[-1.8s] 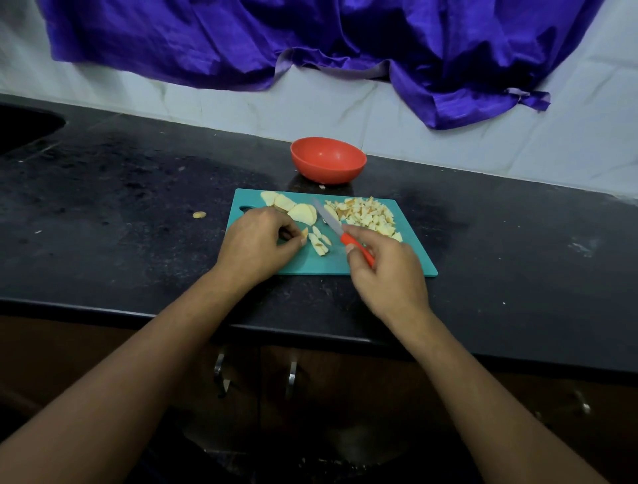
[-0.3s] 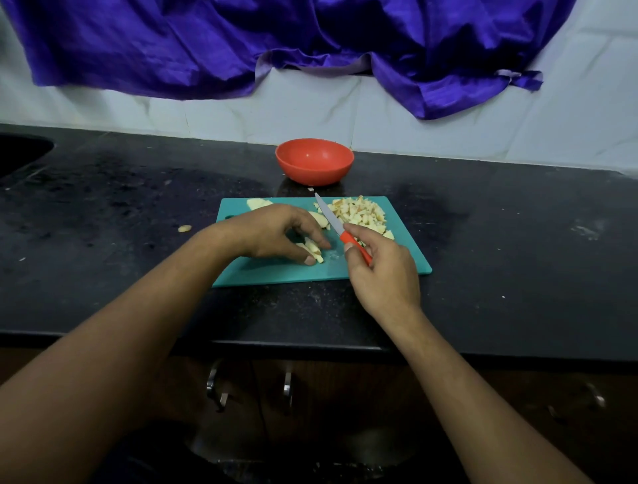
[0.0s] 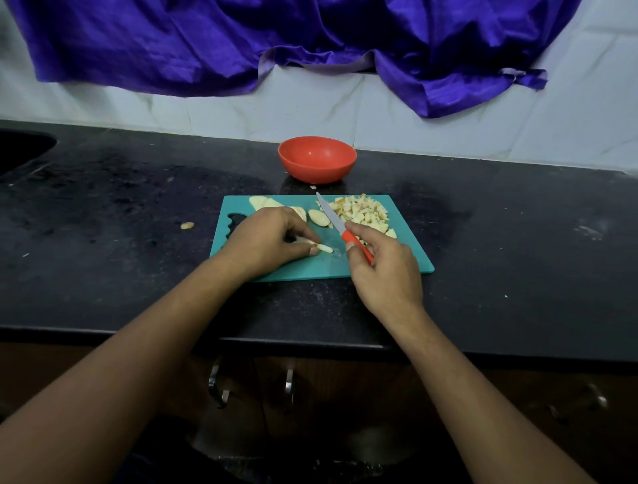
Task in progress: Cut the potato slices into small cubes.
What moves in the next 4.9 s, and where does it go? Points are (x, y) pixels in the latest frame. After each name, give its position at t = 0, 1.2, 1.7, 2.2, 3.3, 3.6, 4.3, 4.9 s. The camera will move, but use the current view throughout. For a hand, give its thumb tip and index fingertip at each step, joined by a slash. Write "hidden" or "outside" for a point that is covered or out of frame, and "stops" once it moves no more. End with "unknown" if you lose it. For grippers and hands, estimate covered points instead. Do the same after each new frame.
small knife with orange handle: (345, 232) (346, 258) (335, 252) (332, 253) (361, 232) (360, 232) (359, 233) (348, 241)
left hand: (318, 247)/(321, 239) (305, 251)/(304, 232) (307, 250)/(306, 233) (312, 248)/(308, 234) (333, 246)/(333, 230) (332, 247)/(330, 235) (308, 232)/(307, 224) (313, 249)/(311, 235)
right hand: (351, 241)/(348, 219) (351, 267)/(347, 241) (341, 260)/(334, 235) (339, 262)/(331, 238) (369, 242)/(365, 220) (368, 244)/(365, 221) (367, 243)/(365, 221) (355, 250)/(350, 226)

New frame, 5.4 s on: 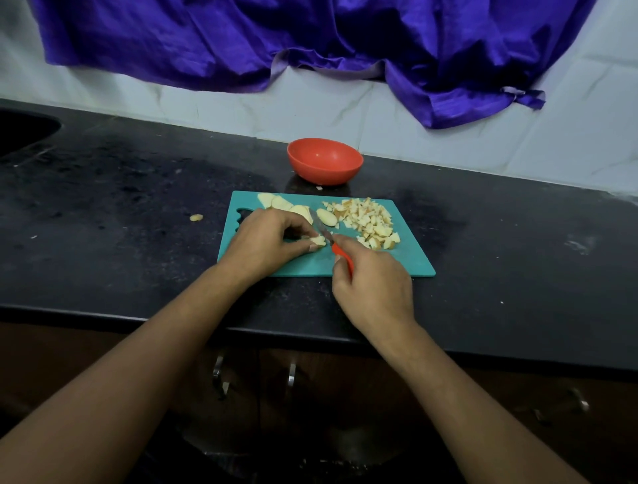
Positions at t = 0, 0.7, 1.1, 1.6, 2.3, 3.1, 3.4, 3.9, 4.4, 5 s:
small knife with orange handle: (334, 245) (339, 255) (325, 250) (344, 251) (319, 251) (315, 249) (312, 246) (362, 239) (389, 229) (386, 230)
bunch of potato strips: (317, 240) (318, 241) (317, 242) (322, 241) (321, 241) (318, 240) (319, 240) (323, 244) (346, 236) (361, 240)
left hand: (317, 245)/(316, 233) (317, 241)/(314, 235) (315, 244)/(314, 239) (317, 244)/(313, 236) (312, 242)/(310, 239) (305, 245)/(306, 240) (307, 242)/(307, 240) (313, 240)/(305, 230) (344, 227)/(342, 218) (359, 239)/(357, 236)
right hand: (339, 251)/(335, 224) (348, 259)/(338, 235) (329, 258)/(322, 231) (350, 257)/(342, 232) (328, 268)/(319, 240) (319, 258)/(315, 231) (322, 266)/(314, 236) (368, 250)/(364, 226) (394, 241)/(394, 219) (392, 242)/(390, 219)

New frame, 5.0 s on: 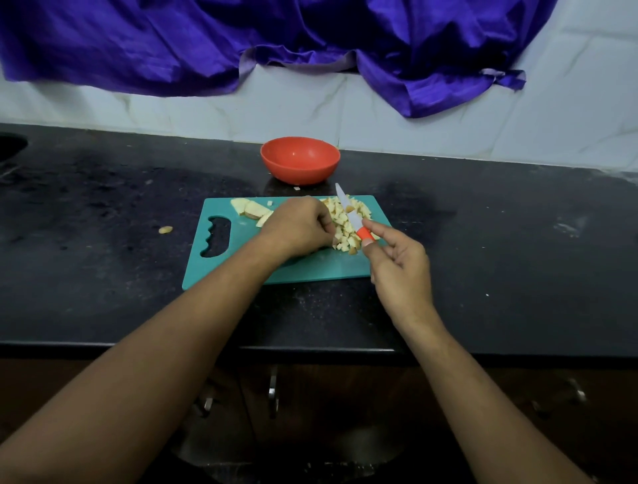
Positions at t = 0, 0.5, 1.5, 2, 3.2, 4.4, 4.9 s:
small knife with orange handle: (361, 229) (358, 230) (343, 239) (293, 255) (292, 260) (280, 247) (285, 246)
oval potato end slice with skin: hidden (303, 220) (280, 250) stops
left hand: (335, 240)/(333, 237) (300, 219)/(302, 202) (280, 235)/(273, 244) (277, 256)/(277, 242) (275, 255)/(274, 243) (274, 257)/(273, 245) (275, 255)/(270, 247)
right hand: (368, 241)/(365, 217) (365, 241)/(362, 217) (349, 250)/(346, 227) (298, 262)/(291, 234) (296, 273)/(288, 244) (284, 247)/(276, 232) (296, 247)/(279, 234)

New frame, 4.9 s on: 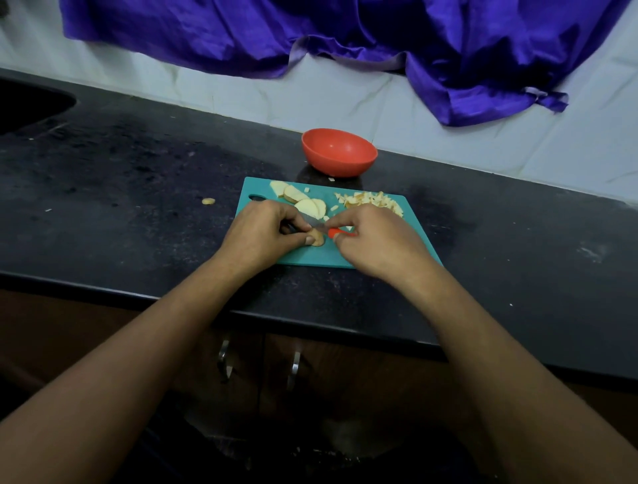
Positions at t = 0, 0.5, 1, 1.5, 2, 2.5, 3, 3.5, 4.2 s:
small knife with orange handle: (328, 231) (331, 231) (330, 248) (328, 226) (333, 247) (321, 239) (325, 239) (332, 246) (310, 236)
right hand: (339, 233)/(322, 218) (340, 233)/(323, 218) (336, 256)/(323, 229) (333, 230)/(327, 224) (338, 250)/(323, 229) (327, 254)/(318, 230) (330, 247)/(321, 229) (338, 253)/(325, 233) (321, 258)/(309, 226)

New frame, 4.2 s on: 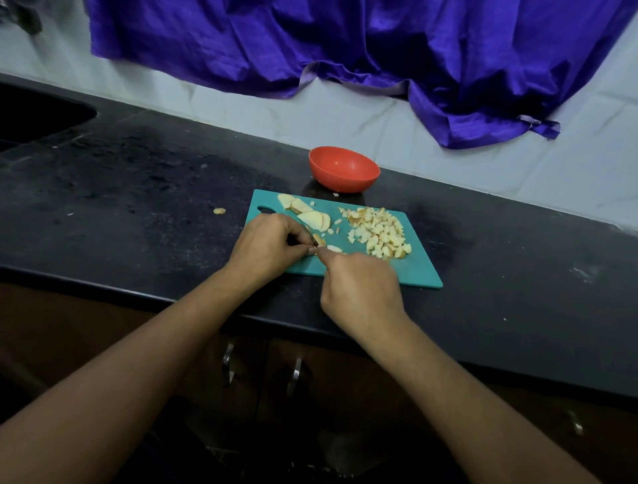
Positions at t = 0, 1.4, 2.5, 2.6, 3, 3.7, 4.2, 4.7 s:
small knife with orange handle: (315, 247) (353, 255) (370, 236) (372, 235) (370, 236) (368, 237) (368, 237) (360, 242)
oval potato end slice with skin: (319, 244) (325, 245) (333, 245) stops
left hand: (311, 249)/(311, 247) (312, 244)/(307, 239) (330, 237)/(336, 235) (333, 237)/(339, 235) (332, 238)/(341, 232) (328, 257)/(325, 249) (339, 251)/(340, 237) (343, 245)/(337, 236)
right hand: (326, 268)/(315, 238) (363, 261)/(352, 246) (375, 245)/(375, 223) (375, 245)/(376, 222) (375, 247)/(375, 224) (372, 247)/(372, 224) (372, 248)/(371, 225) (362, 252)/(361, 229)

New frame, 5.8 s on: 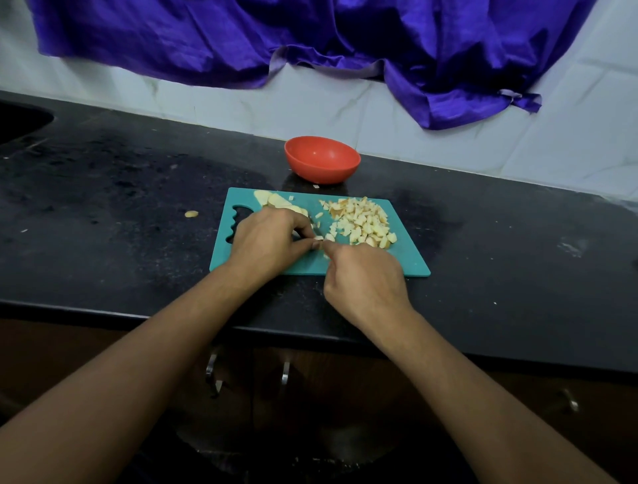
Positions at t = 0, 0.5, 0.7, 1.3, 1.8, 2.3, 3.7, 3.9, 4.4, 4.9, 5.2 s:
small knife with orange handle: (322, 245) (331, 241) (331, 233) (322, 247) (327, 244) (317, 246) (349, 234) (367, 231) (373, 228) (374, 229) (363, 232)
oval potato end slice with skin: (318, 242) (319, 240) (319, 241) (322, 241) (315, 242) (313, 245) (331, 241) (331, 241) (341, 246) (333, 239) (324, 239)
left hand: (319, 239)/(313, 236) (321, 239)/(312, 235) (318, 239)/(311, 233) (313, 237)/(312, 233) (315, 241)/(310, 239) (310, 240)/(309, 242) (305, 240)/(305, 239) (316, 232)/(323, 225) (341, 239)/(337, 234) (340, 216)/(338, 218) (301, 229)/(300, 229)
right hand: (329, 256)/(320, 230) (338, 244)/(326, 225) (336, 237)/(329, 216) (328, 265)/(319, 233) (332, 247)/(323, 224) (320, 248)/(313, 233) (353, 241)/(346, 221) (371, 243)/(369, 219) (380, 240)/(377, 217) (379, 240)/(378, 217) (366, 244)/(365, 218)

